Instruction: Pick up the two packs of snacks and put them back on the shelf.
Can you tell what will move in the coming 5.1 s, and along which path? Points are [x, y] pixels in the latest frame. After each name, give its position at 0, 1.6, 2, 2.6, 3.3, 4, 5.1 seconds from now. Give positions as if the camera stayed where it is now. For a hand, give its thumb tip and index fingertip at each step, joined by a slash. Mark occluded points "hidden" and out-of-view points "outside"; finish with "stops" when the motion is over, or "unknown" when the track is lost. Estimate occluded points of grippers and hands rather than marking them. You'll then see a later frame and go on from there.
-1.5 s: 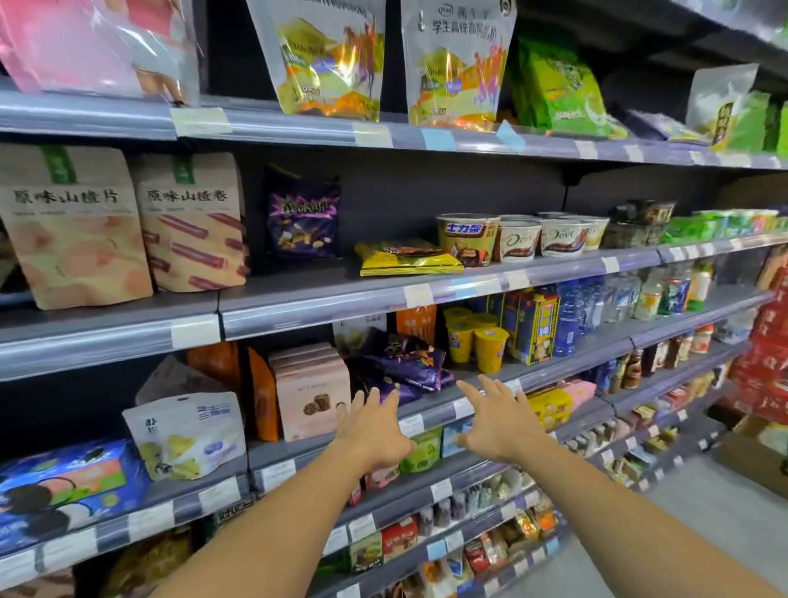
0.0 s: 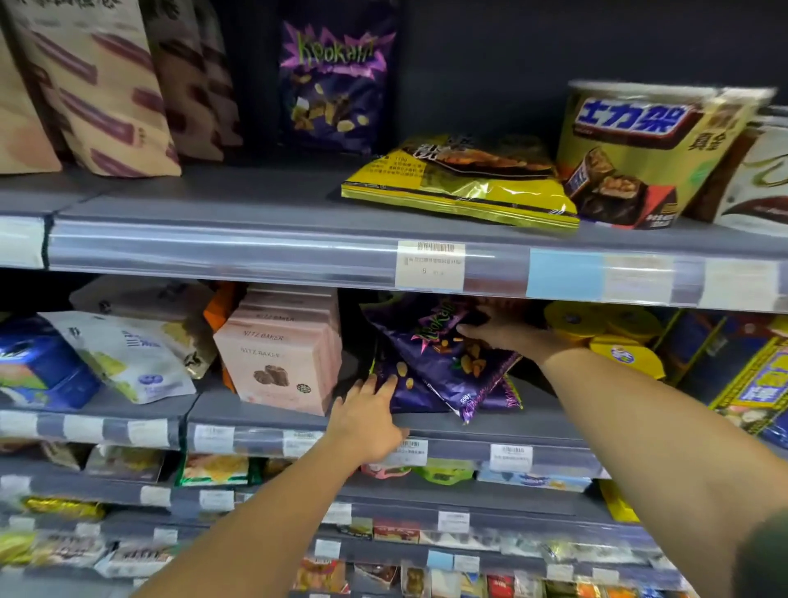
purple Krokant candy bag: [443, 349] [567, 491] [549, 482] [620, 580] outside [544, 333] hidden
purple Krokant candy bag: [416, 388] hidden [430, 374] [424, 411] [297, 539] outside outside
right hand: [453, 330]/[477, 309] [576, 507]/[584, 518] [564, 489]/[569, 495] [655, 575]/[669, 593] outside [662, 331]/[682, 348] unknown

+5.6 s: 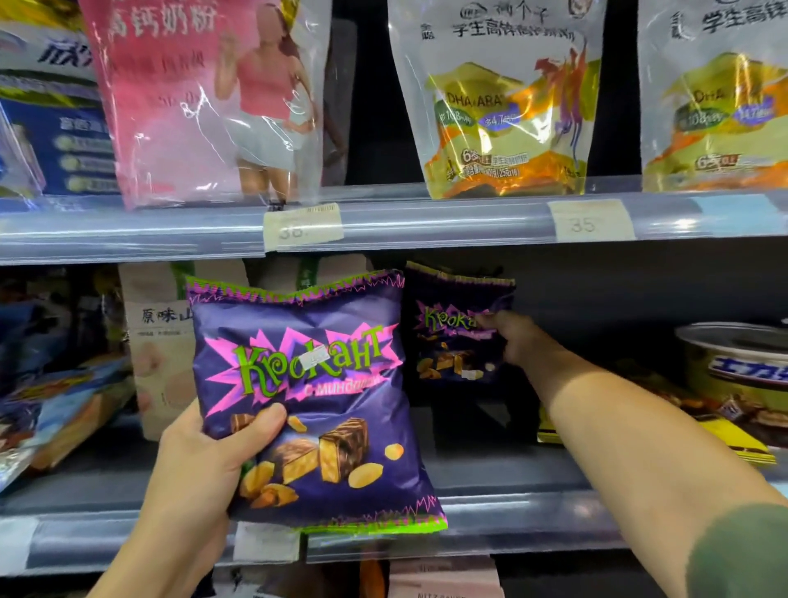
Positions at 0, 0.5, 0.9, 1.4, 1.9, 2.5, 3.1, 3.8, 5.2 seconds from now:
purple Krokant candy bag: [314, 401] [354, 386] [439, 377] [457, 357] [465, 336] [460, 342] stops
left hand: [281, 417]/[273, 384] [327, 396]/[317, 369] [412, 381]/[401, 360] [437, 357]/[424, 339] [446, 332]/[439, 317] [432, 347]/[387, 311] [452, 408]/[440, 306] [442, 401]/[447, 329] outside
right hand: [468, 317]/[479, 324] [494, 298]/[499, 296] [525, 427]/[525, 400] [540, 383]/[531, 384] [495, 276]/[492, 280] [498, 284]/[501, 286] [476, 403]/[472, 309] [473, 405]/[479, 323] outside

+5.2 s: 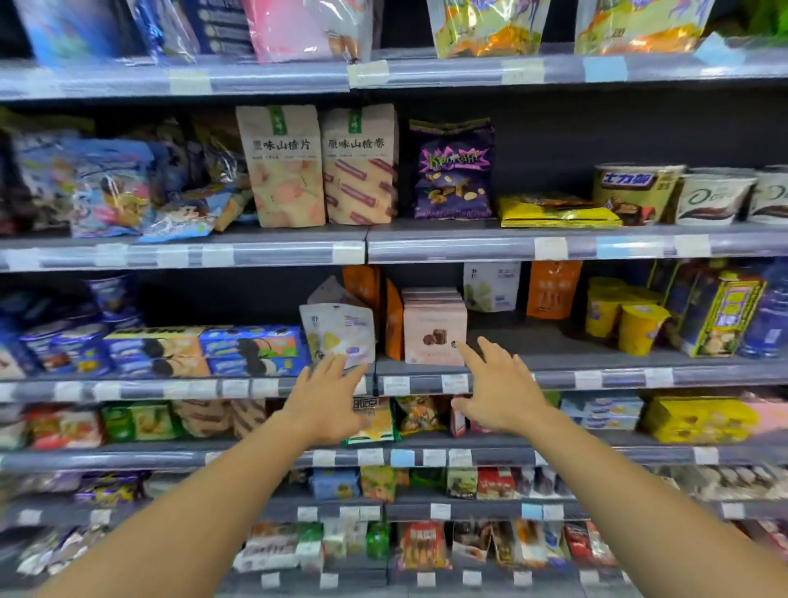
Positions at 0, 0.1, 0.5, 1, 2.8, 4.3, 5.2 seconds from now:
white triangle cheese pouch: [339, 334] [339, 334] [339, 334] [339, 334] [397, 348] [562, 414] [549, 340]
white triangle cheese pouch: [332, 293] [332, 293] [332, 293] [332, 293] [337, 308] [419, 409] [464, 362]
left hand: [376, 413]/[364, 356] [368, 425]/[352, 372] [338, 426]/[326, 374] [335, 382]/[328, 345] [350, 327]/[346, 336] [373, 396]/[388, 388] [420, 361]/[434, 358]
right hand: [448, 397]/[459, 337] [439, 409]/[450, 349] [392, 422]/[402, 365] [351, 362]/[380, 336] [424, 357]/[419, 353] [602, 414]/[590, 407] [577, 342]/[576, 339]

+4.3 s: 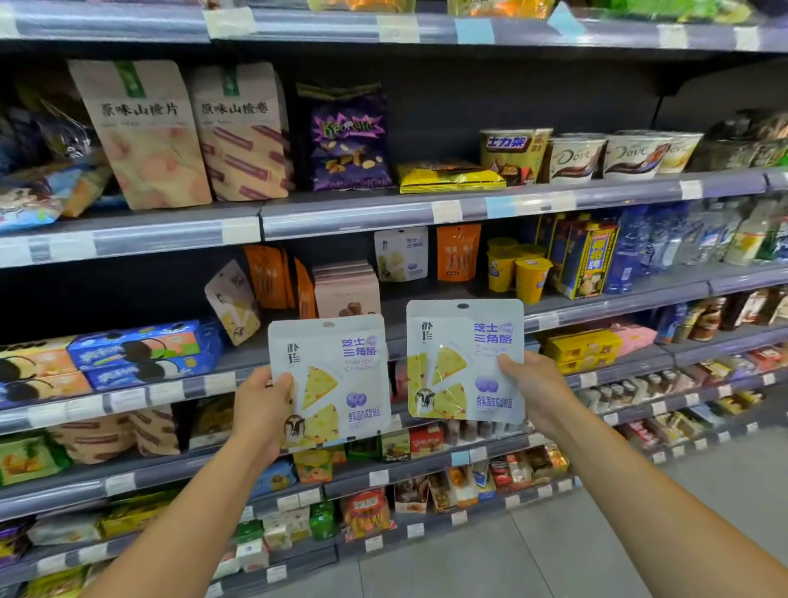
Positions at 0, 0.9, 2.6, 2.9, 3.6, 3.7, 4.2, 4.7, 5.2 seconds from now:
white triangle cheese pouch: [464, 361] [455, 298] hidden [408, 237] [408, 237] [408, 237] [408, 237] [408, 237] hidden
white triangle cheese pouch: [330, 380] [374, 335] [426, 306] [429, 305] [416, 277] [415, 273] [411, 266] stops
left hand: [285, 377]/[300, 366] [335, 336]/[349, 330] [396, 313]/[406, 308] [397, 309]/[407, 306] [389, 282]/[395, 279] [390, 283]/[397, 276] [384, 268]/[390, 266] [384, 273]/[375, 270] [445, 325]/[430, 304]
right hand: [499, 356]/[488, 351] [479, 297]/[479, 295] unknown

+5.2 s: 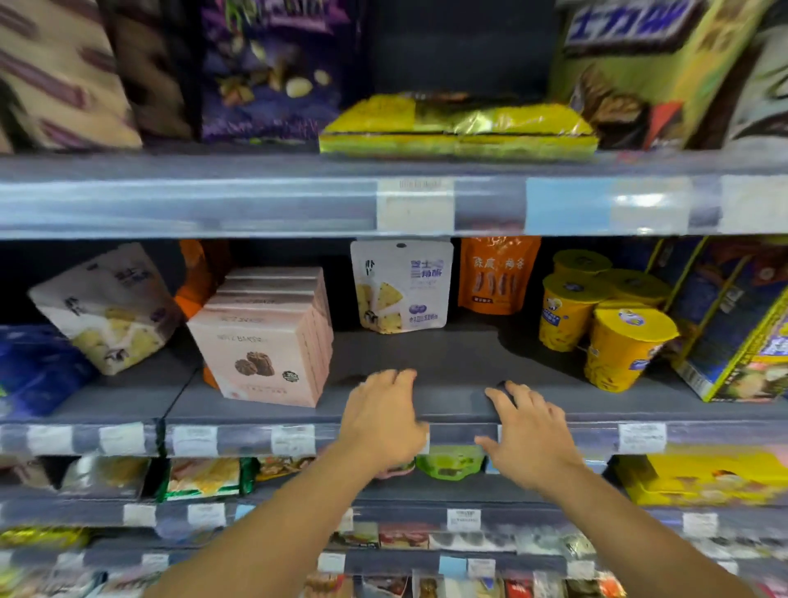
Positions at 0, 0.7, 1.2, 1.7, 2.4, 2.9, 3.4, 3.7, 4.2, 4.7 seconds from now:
white triangle cheese pouch: [108, 308] [108, 308] [108, 308] [108, 308] [108, 308] [120, 312] [150, 315] [166, 302] [144, 309] [75, 400]
orange plum snack pouch: [195, 293] [195, 293] [195, 293] [195, 293] [195, 293] [205, 319] [207, 317] [213, 317] [166, 327] [206, 451]
left hand: [424, 417]/[411, 365] outside outside outside [82, 395]/[76, 361] [95, 377]/[78, 358] [121, 349]/[116, 337] [131, 319]/[138, 320] [81, 327]/[103, 335] outside
right hand: [473, 429]/[487, 384] [117, 572]/[196, 422] outside outside/[106, 424] [134, 380]/[199, 368] [158, 379]/[209, 366] [174, 350]/[206, 349] [194, 329]/[211, 333] [163, 340]/[150, 364] [189, 477]/[213, 493]

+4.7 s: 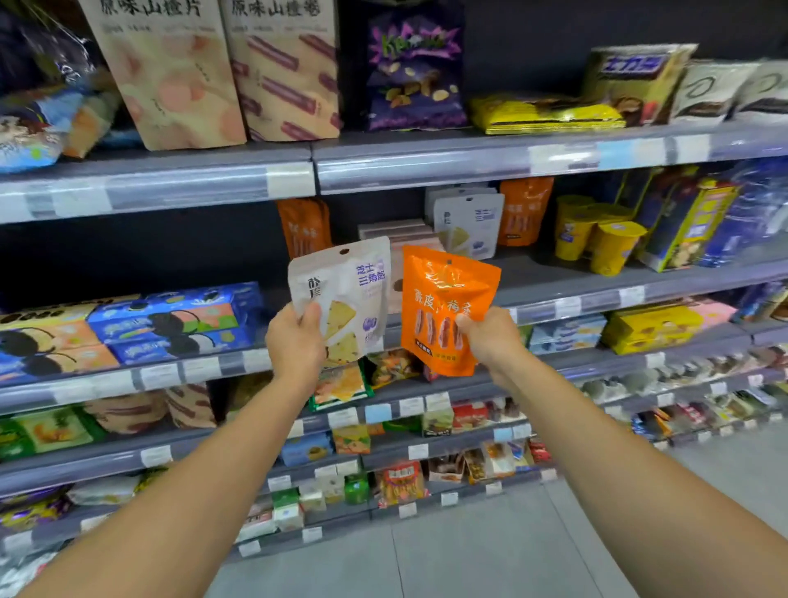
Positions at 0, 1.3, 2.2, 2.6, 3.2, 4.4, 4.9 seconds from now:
white triangle cheese pouch: [341, 302] [521, 301] [492, 244] [479, 243] [485, 241] stops
orange plum snack pouch: [446, 309] [628, 318] [580, 256] [580, 249] [563, 240] [527, 221] [529, 221]
left hand: [312, 304]/[321, 314] [483, 294]/[487, 296] [461, 245]/[468, 245] [447, 255]/[456, 243] [473, 277]/[463, 271] [500, 303]/[477, 296] [500, 304]/[477, 296]
right hand: [459, 312]/[461, 326] [659, 309]/[651, 314] [603, 249]/[595, 262] [598, 241]/[588, 244] [585, 234]/[576, 237] [541, 237]/[542, 234] [545, 239]/[546, 241]

